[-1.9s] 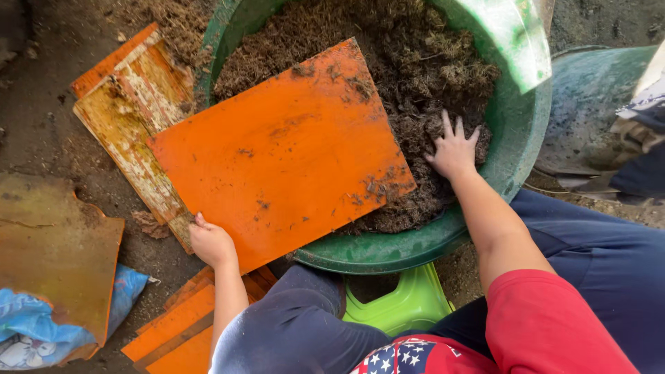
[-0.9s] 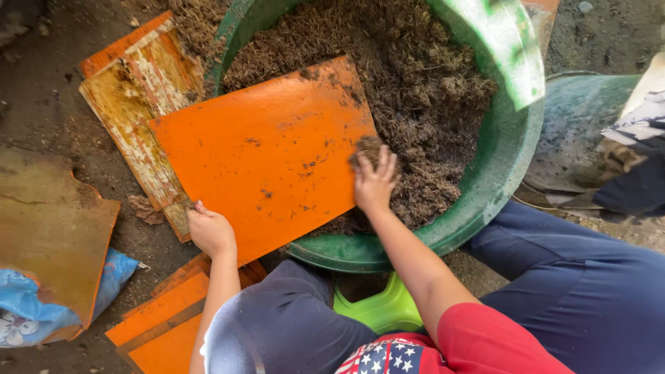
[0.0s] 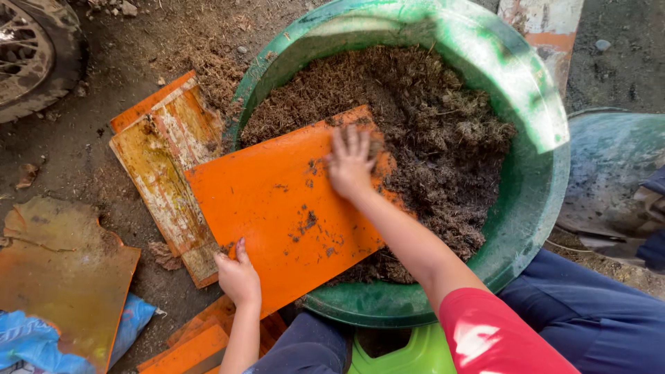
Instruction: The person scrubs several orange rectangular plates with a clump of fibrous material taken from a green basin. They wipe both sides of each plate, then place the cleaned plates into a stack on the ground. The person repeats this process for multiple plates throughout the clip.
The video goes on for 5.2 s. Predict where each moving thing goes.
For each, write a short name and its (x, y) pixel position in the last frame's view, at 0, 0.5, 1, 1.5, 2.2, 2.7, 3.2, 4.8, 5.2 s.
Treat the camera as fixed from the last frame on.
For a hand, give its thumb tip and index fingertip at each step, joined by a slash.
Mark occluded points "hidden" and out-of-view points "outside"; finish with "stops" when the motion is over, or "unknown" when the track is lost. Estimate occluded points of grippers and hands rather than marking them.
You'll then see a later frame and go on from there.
orange rectangular plate: (296, 208) (299, 212) (282, 207) (289, 199) (301, 203) (299, 206) (307, 196) (160, 151) (80, 214)
clump of brown fibrous material: (359, 140) (372, 107) (414, 149) (396, 164) (352, 192) (387, 116) (420, 177) hidden hidden
left hand: (240, 242)/(229, 253) (240, 242)/(230, 251) (210, 258)/(205, 265) (228, 248)/(223, 259) (236, 237)/(228, 246) (237, 238)/(224, 246) (244, 229)/(233, 234) (32, 127)/(44, 104) outside
right hand: (327, 154)/(335, 128) (353, 115)/(351, 96) (400, 166)/(396, 145) (383, 179)/(401, 150) (336, 209)/(341, 187) (362, 119)/(369, 101) (407, 185)/(406, 165) (390, 225)/(390, 201) (392, 222)/(392, 197)

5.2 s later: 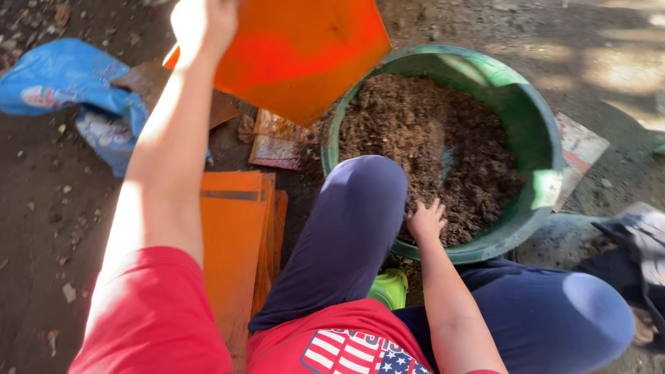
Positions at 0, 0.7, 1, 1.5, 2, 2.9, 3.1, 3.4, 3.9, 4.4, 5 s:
orange rectangular plate: (291, 47) (188, 267) (197, 265) (223, 182) stops
orange plate with a white-streaked side: (283, 127) (283, 127) (283, 127) (283, 127) (306, 103) (298, 106) (295, 94) (241, 40) (277, 27) (381, 71) (326, 83)
left hand: outside (157, 343)/(165, 339) (164, 326)/(133, 350) (297, 146)/(297, 143) (287, 134)/(293, 141) (274, 132)/(275, 148) (265, 113)/(271, 120) (208, 31)/(211, 32) outside (347, 25)/(340, 32) (289, 62)/(287, 68)
right hand: (408, 213)/(418, 198) (402, 220)/(425, 201) (398, 226)/(418, 207) (394, 232)/(407, 217) (400, 243)/(410, 223) (403, 247)/(411, 227) (403, 244)/(409, 225) (389, 236)/(403, 213) (406, 234)/(405, 220) (417, 217)/(431, 201) (390, 168)/(406, 143)

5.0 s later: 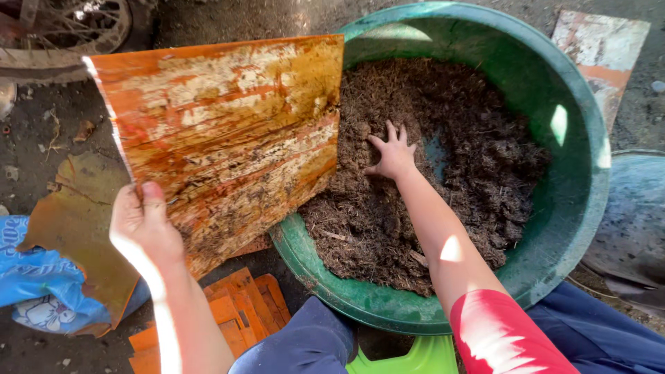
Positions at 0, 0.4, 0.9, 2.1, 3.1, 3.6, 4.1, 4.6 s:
orange plate with a white-streaked side: (229, 145) (233, 142) (342, 171) (349, 172) (342, 168) (345, 173) stops
clump of brown fibrous material: hidden hidden (474, 175) (388, 160) (341, 210) (328, 182) (408, 124) (351, 97)
left hand: (151, 184)/(156, 187) (156, 182)/(161, 183) (279, 176)/(287, 177) (295, 205)/(282, 197) (285, 207)/(269, 188) (289, 211)/(274, 191) stops
right hand: (366, 179)/(370, 137) (386, 226)/(381, 198) (468, 184)/(487, 157) (380, 169)/(387, 146) (330, 223)/(336, 198) (325, 202)/(328, 178) (401, 128)/(416, 118) (347, 112)/(343, 95)

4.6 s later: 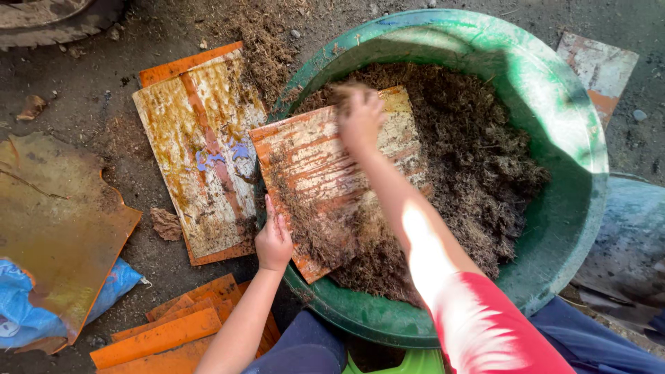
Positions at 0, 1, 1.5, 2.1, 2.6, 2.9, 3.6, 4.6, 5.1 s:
orange plate with a white-streaked side: (341, 179) (338, 182) (358, 174) (353, 165) (355, 173) (354, 177) (350, 178) (346, 177) (339, 177)
clump of brown fibrous material: (351, 97) (418, 126) (297, 124) (317, 163) (326, 239) (363, 203) (418, 196) (403, 204) (400, 185)
left hand: (281, 217)/(265, 196) (284, 216)/(269, 195) (297, 206)/(280, 184) (304, 204)/(284, 182) (290, 207)/(286, 190) (293, 205)/(284, 188) (285, 208)/(279, 190) (280, 210)/(277, 195) (276, 217)/(272, 201)
right hand: (346, 112)/(343, 93) (405, 127)/(420, 119) (294, 129)/(295, 105) (315, 170)/(303, 150) (327, 250)/(314, 237) (354, 213)/(356, 193) (403, 204)/(423, 193) (390, 197)/(415, 190) (386, 196)/(396, 178)

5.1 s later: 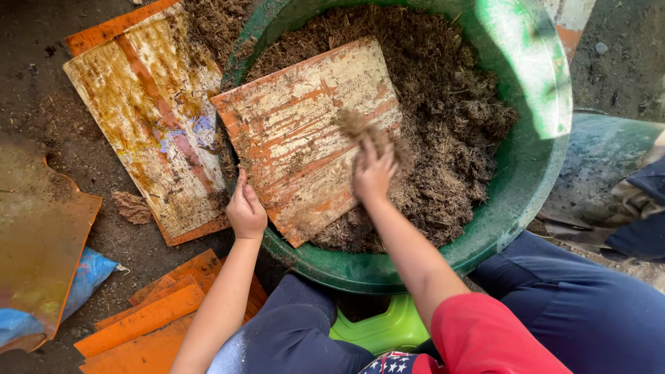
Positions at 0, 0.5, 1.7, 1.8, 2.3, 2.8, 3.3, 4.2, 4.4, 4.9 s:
orange plate with a white-streaked side: (310, 137) (313, 136) (323, 141) (321, 140) (316, 147) (317, 140) (315, 132) (455, 31) (392, 70) (285, 122)
clump of brown fibrous material: (372, 140) (436, 147) (299, 57) (264, 74) (372, 61) (370, 150) (400, 159) hidden hidden hidden
left hand: (249, 186)/(242, 170) (251, 181)/(244, 165) (259, 182)/(253, 170) (256, 180)/(249, 166) (258, 186)/(255, 170) (253, 182)/(250, 167) (264, 159)/(247, 157) outside (326, 11)/(349, 30) (184, 153)/(176, 135)
right hand: (359, 153)/(368, 134) (417, 167)/(423, 141) (276, 77)/(286, 51) (253, 90)/(256, 72) (356, 77)/(365, 53) (361, 142)/(377, 137) (387, 175)/(389, 147) (378, 181)/(390, 156) (369, 203)/(384, 163) (385, 187)/(382, 165)

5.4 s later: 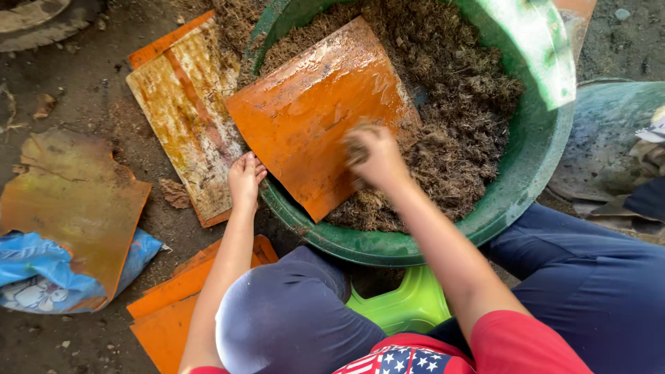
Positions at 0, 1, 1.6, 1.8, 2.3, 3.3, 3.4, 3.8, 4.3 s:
orange plate with a white-streaked side: (322, 116) (314, 142) (314, 139) (315, 139) (313, 139) (315, 138) (315, 135) (311, 147) (313, 144)
clump of brown fibrous material: (359, 145) (458, 105) (343, 143) (297, 153) (329, 153) (289, 162) (288, 158) (367, 62) (265, 119)
left hand: (252, 149)/(258, 148) (250, 172)/(239, 158) (254, 165)/(245, 152) (257, 171)/(246, 155) (261, 176)/(246, 154) (263, 176)/(249, 157) (263, 178)/(249, 158) (263, 180)/(248, 161) (261, 182)/(246, 166)
right hand: (353, 167)/(349, 139) (427, 135)/(445, 94) (347, 161)/(341, 134) (294, 176)/(285, 155) (338, 166)/(327, 151) (306, 177)/(296, 167) (296, 173)/(287, 164) (361, 72)/(358, 56) (266, 131)/(246, 119)

